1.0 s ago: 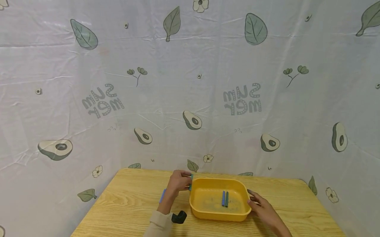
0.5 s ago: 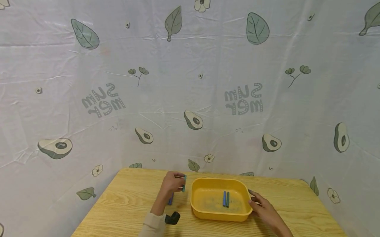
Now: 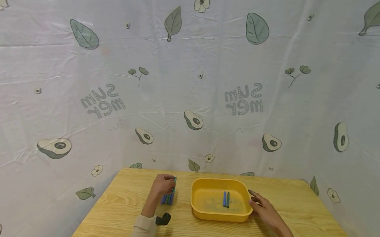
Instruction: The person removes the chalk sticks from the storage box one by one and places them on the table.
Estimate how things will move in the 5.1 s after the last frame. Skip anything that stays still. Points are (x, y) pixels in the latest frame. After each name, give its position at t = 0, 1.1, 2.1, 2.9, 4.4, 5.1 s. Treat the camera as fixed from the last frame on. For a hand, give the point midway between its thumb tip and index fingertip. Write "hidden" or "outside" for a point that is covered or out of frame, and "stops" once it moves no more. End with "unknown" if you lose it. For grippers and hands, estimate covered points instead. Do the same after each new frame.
green chalk stick: (175, 185) (162, 192) stops
left hand: (179, 181) (165, 189) (164, 190) (162, 185) (206, 176) (219, 182)

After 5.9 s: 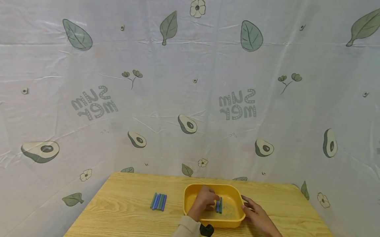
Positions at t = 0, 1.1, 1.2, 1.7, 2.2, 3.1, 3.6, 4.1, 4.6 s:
blue chalk stick: (217, 205) (217, 205) (217, 205) (217, 203) (214, 202) (205, 199) (197, 195) (189, 192) (176, 191)
left hand: (218, 197) (219, 203) (219, 203) (220, 202) (220, 198) (211, 194) (203, 191) (194, 188) (182, 188)

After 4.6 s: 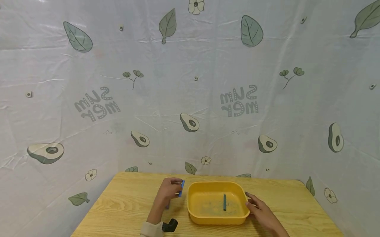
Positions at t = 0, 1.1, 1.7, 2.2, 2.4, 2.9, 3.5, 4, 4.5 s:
blue chalk stick: (182, 188) (158, 193) (156, 197) stops
left hand: (187, 184) (162, 189) (159, 192) (160, 192) (159, 193) (161, 191) (170, 187) (185, 184) (203, 182)

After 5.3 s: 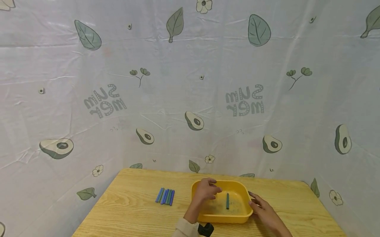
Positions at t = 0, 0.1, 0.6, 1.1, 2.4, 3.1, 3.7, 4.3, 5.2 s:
green chalk stick: (227, 201) (227, 201) (227, 201) (227, 201) (228, 202) (226, 199) (219, 193) (205, 186) (181, 182)
left hand: (223, 186) (224, 187) (229, 189) (234, 196) (233, 200) (232, 196) (225, 191) (210, 182) (185, 179)

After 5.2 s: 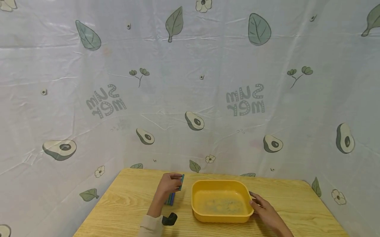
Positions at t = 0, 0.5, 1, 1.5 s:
green chalk stick: (181, 182) (167, 184) (158, 188) (157, 193)
left hand: (186, 179) (171, 182) (162, 186) (160, 189)

